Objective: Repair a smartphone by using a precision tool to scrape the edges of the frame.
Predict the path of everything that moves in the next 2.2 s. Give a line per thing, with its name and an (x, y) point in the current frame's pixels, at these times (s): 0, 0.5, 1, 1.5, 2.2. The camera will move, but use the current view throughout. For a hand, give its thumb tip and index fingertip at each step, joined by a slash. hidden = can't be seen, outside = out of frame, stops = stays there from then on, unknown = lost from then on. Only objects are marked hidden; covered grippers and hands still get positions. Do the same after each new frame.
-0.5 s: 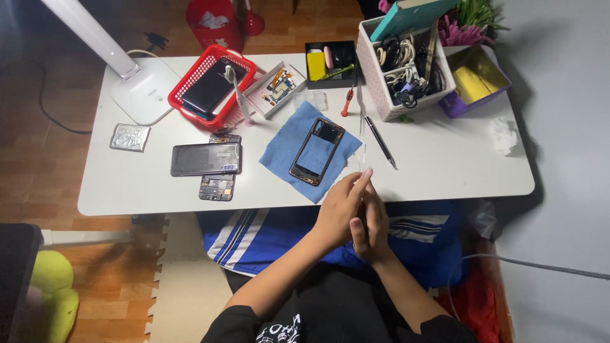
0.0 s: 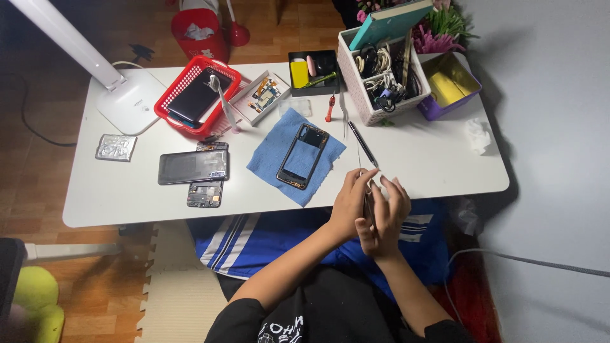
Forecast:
thin metal precision tool: (366, 188) (363, 185) (361, 180) (378, 152) (373, 146)
left hand: (378, 200)/(374, 168) (370, 186)/(360, 159) (362, 185)/(355, 154) (371, 185)/(366, 146) (372, 193)/(374, 157)
right hand: (356, 225)/(371, 185) (391, 198)/(388, 189) (379, 191)/(368, 199) (382, 165)/(384, 169) (377, 158)/(384, 141)

